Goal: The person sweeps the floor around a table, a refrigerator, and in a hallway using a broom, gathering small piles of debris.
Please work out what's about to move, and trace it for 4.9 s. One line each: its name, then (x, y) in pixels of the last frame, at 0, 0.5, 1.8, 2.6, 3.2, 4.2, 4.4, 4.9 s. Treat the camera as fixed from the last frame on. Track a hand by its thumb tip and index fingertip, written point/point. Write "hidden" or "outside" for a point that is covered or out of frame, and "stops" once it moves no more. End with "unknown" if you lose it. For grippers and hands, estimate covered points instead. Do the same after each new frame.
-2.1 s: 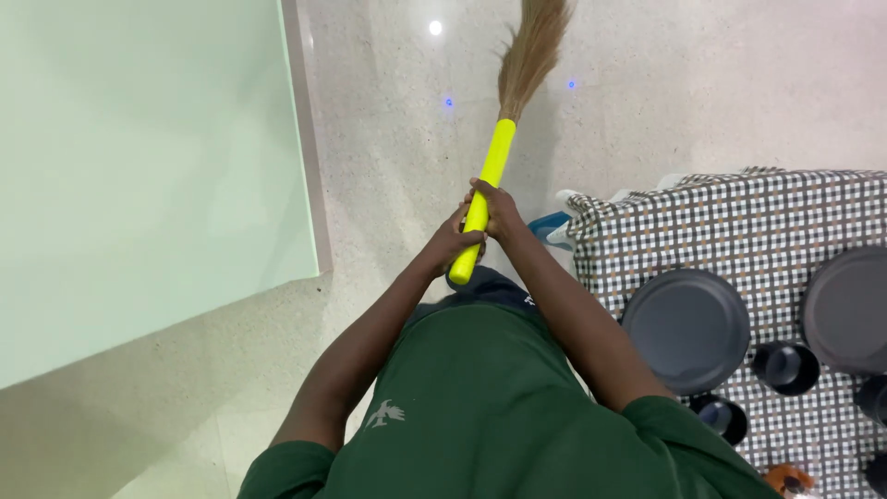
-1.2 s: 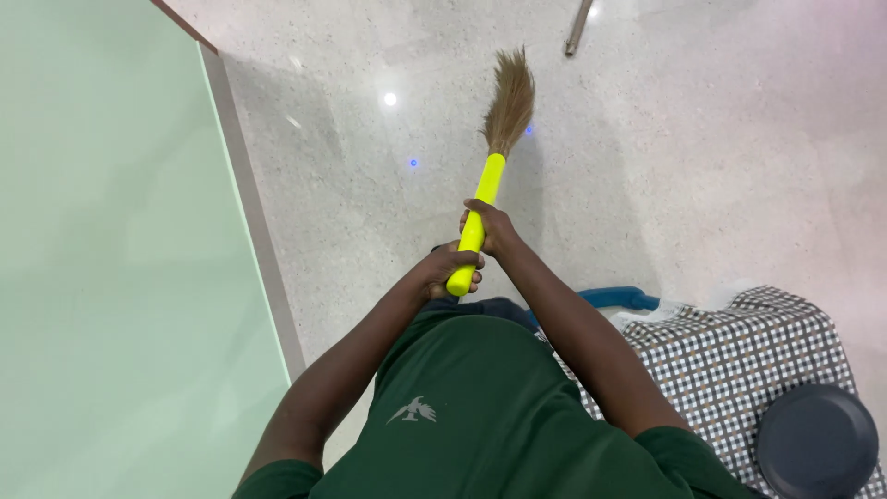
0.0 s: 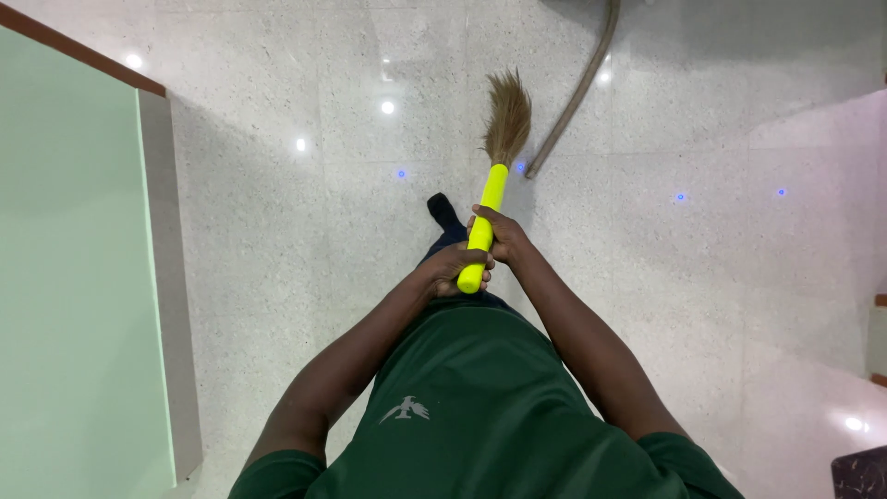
grass broom with neon yellow handle: (498, 173) (539, 37) outside outside outside outside outside outside
left hand: (489, 255)/(489, 250) (537, 110)/(538, 116) outside outside outside outside outside outside
right hand: (475, 206)/(474, 212) (514, 92)/(512, 102) outside/(501, 3) outside outside outside outside outside

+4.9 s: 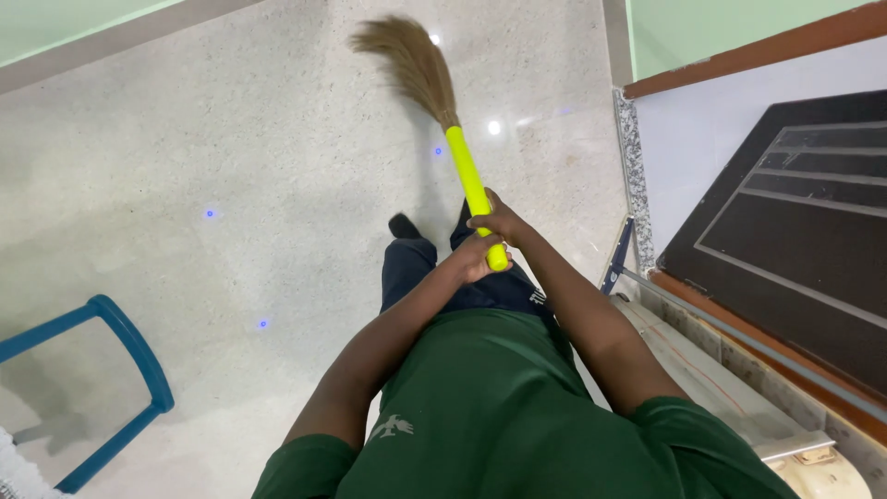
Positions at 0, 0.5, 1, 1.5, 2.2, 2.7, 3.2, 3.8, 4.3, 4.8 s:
grass broom with neon yellow handle: (455, 134) (446, 164) (394, 128) (410, 178) (376, 144) (278, 118) (292, 118) (326, 29) outside outside
left hand: (502, 237)/(503, 238) (465, 233)/(467, 238) (447, 229)/(449, 228) (443, 240)/(446, 244) (406, 221)/(410, 224) (339, 191)/(347, 192) (327, 176)/(340, 182) (368, 128)/(382, 135) (439, 62)/(448, 79) (506, 29)/(517, 48)
right hand: (470, 224)/(477, 192) (440, 228)/(455, 212) (418, 217)/(434, 185) (418, 242)/(430, 231) (382, 218)/(403, 199) (319, 190)/(332, 172) (316, 183)/(335, 168) (351, 122)/(369, 107) (426, 51)/(448, 54) (479, 13)/outside

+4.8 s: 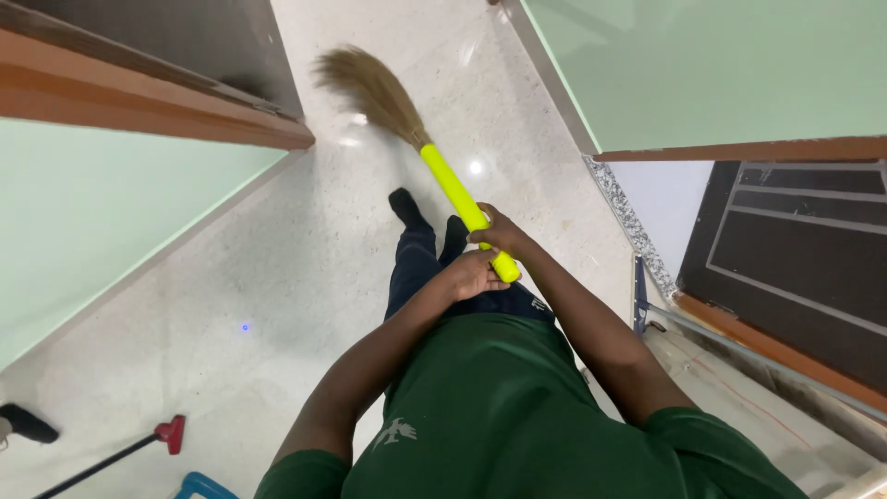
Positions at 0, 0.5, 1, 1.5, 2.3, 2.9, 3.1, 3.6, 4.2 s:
grass broom with neon yellow handle: (431, 154) (459, 130) (388, 60) outside outside outside outside outside outside
left hand: (496, 250)/(509, 256) (482, 209)/(496, 224) (469, 159)/(481, 181) (430, 2)/(438, 14) outside outside outside outside outside
right hand: (470, 240)/(477, 205) (466, 202)/(480, 179) (442, 146)/(446, 111) outside outside outside outside outside outside

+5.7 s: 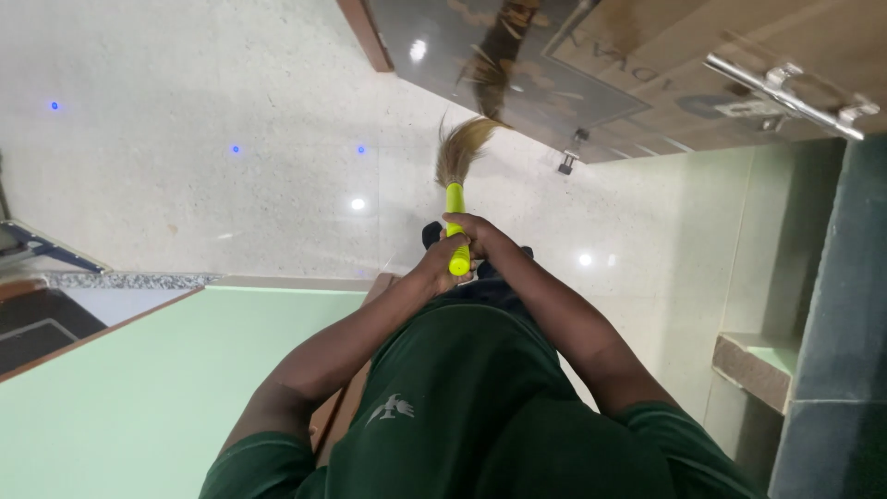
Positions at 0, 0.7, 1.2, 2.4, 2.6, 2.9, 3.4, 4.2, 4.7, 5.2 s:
grass broom with neon yellow handle: (455, 190) (340, 120) (282, 75) (179, 60) (138, 72) outside outside outside outside outside
left hand: (466, 237)/(468, 242) (376, 193)/(384, 196) (330, 128)/(341, 132) (170, 123)/(184, 131) (144, 116)/(157, 125) (105, 70)/(122, 78) (34, 13)/(53, 27) outside outside outside
right hand: (442, 214)/(441, 233) (352, 172)/(360, 179) (309, 132)/(317, 132) (175, 113)/(183, 120) (150, 115)/(156, 124) (129, 56)/(139, 63) (51, 12)/(59, 23) outside outside outside

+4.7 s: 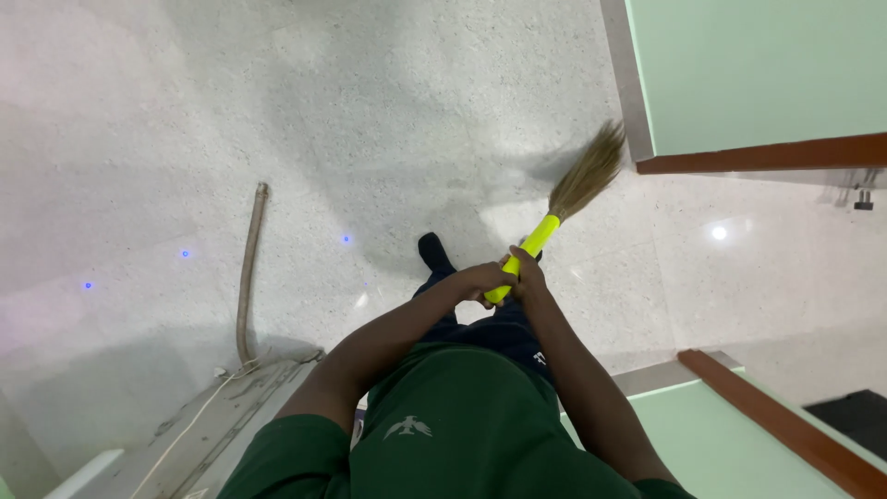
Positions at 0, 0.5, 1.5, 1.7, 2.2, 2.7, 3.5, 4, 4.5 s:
grass broom with neon yellow handle: (550, 222) (453, 186) (425, 70) (409, 69) (452, 19) (367, 19) outside outside outside
left hand: (516, 284)/(509, 281) (447, 250)/(448, 254) (458, 170)/(462, 173) (465, 166)/(470, 171) (478, 113)/(482, 119) (423, 84)/(430, 92) (378, 50)/(377, 62) (388, 10)/(398, 10) outside
right hand: (510, 244)/(508, 247) (429, 221)/(429, 228) (429, 150)/(442, 139) (427, 150)/(438, 135) (448, 97)/(461, 96) (386, 90)/(398, 85) (371, 31)/(378, 46) outside outside

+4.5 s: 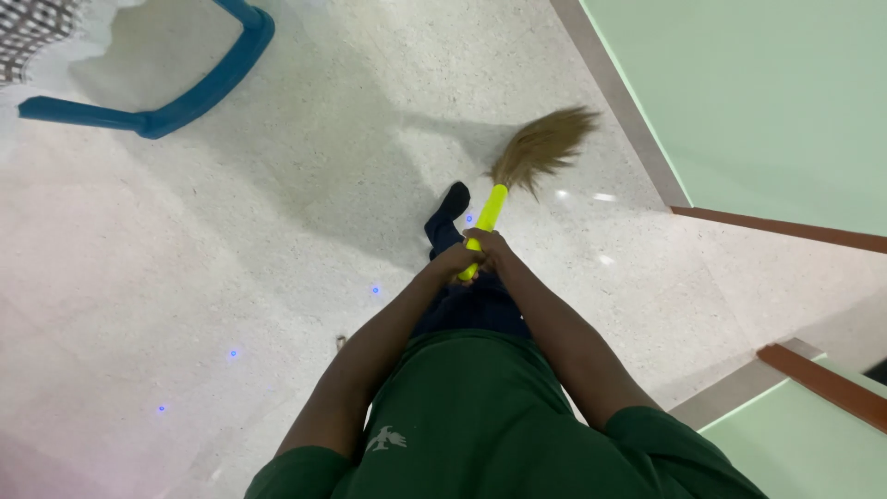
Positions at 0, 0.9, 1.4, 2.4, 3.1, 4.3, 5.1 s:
grass broom with neon yellow handle: (499, 191) (475, 59) (433, 148) (294, 95) (431, 81) outside (401, 6)
left hand: (486, 251)/(482, 254) (472, 160)/(469, 150) (381, 200)/(379, 205) (258, 158)/(259, 167) (362, 131)/(361, 137) (470, 56)/(476, 67) (462, 28)/(470, 46)
right hand: (465, 226)/(467, 233) (447, 130)/(459, 128) (376, 168)/(379, 177) (251, 134)/(260, 142) (372, 100)/(385, 110) (433, 50)/(448, 34) (427, 55)/(440, 55)

